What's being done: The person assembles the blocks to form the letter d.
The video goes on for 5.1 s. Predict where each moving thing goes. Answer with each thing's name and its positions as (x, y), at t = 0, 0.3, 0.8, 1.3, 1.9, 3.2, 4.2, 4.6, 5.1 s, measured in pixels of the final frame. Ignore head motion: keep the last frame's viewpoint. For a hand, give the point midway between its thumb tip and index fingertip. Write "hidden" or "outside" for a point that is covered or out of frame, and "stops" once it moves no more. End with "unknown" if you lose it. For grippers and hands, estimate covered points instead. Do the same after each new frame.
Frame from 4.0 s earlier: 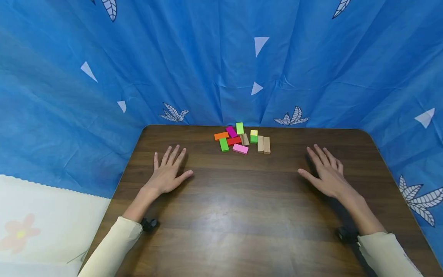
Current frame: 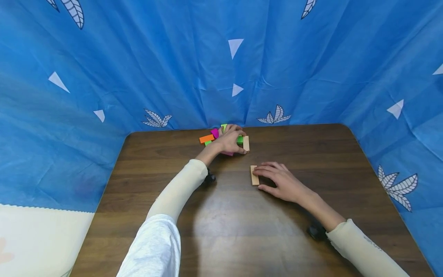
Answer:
long plain wooden block: (246, 143) (248, 143) (252, 150) (253, 150) (253, 151) (253, 157) stops
left hand: (246, 144) (248, 145) (252, 150) (254, 144) (255, 149) (255, 154) (222, 149) (227, 151) (226, 151)
right hand: (257, 182) (257, 183) (257, 183) (257, 183) (257, 183) (256, 182) (254, 170) stops

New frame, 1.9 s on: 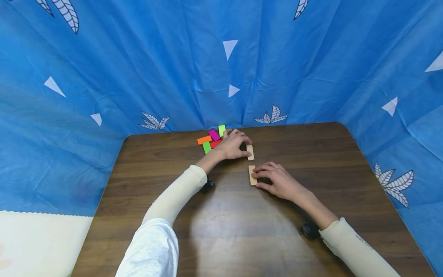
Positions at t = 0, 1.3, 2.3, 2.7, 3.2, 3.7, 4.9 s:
pink block: (223, 152) (223, 152) (223, 152) (223, 151) (223, 152) (233, 147) (251, 142)
left hand: (252, 150) (252, 154) (219, 150) (224, 151) (224, 152) (235, 148) (251, 139)
right hand: (255, 183) (253, 182) (251, 170) (251, 170) (251, 172) stops

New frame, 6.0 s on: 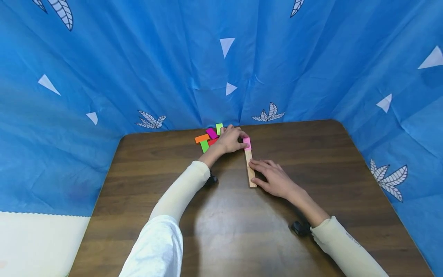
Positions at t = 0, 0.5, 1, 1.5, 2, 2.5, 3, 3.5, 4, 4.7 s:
long plain wooden block: (252, 178) (252, 185) stops
long plain wooden block: (248, 158) (249, 165) stops
green rectangular block: (205, 146) (205, 146) (205, 146) (205, 146) (205, 146) (204, 146) (220, 141) (243, 136) stops
left hand: (249, 142) (249, 147) (249, 150) (236, 143) (205, 148) (205, 148) (220, 141) (244, 136) stops
right hand: (251, 172) (251, 179) stops

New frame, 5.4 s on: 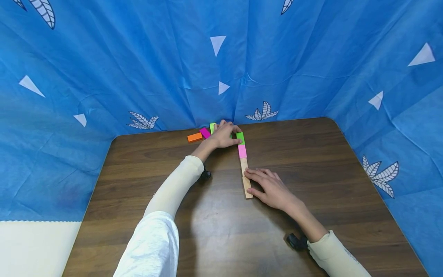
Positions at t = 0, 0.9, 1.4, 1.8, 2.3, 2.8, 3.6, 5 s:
wooden arch block: hidden (220, 140) (220, 140) (218, 142) (219, 157) (219, 157) (226, 158) (232, 161)
left hand: (241, 137) (222, 139) (220, 142) (219, 143) (220, 159) (219, 156) (226, 158) (232, 160)

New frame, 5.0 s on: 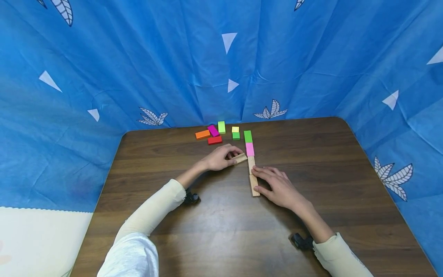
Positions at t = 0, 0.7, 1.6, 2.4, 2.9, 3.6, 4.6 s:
red block: (215, 140) (215, 140) (215, 140) (216, 154) (222, 166) (226, 166) (227, 168)
left hand: (240, 158) (233, 153) (212, 142) (214, 157) (221, 169) (226, 168) (226, 165)

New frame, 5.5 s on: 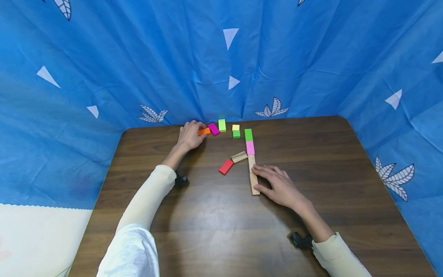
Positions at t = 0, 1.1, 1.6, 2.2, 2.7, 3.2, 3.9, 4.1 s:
orange block: (204, 132) (206, 153) (209, 171) (213, 182) (217, 182) stops
left hand: (204, 131) (205, 154) (211, 172) (212, 180) (216, 180) (217, 180) (213, 170) (210, 152)

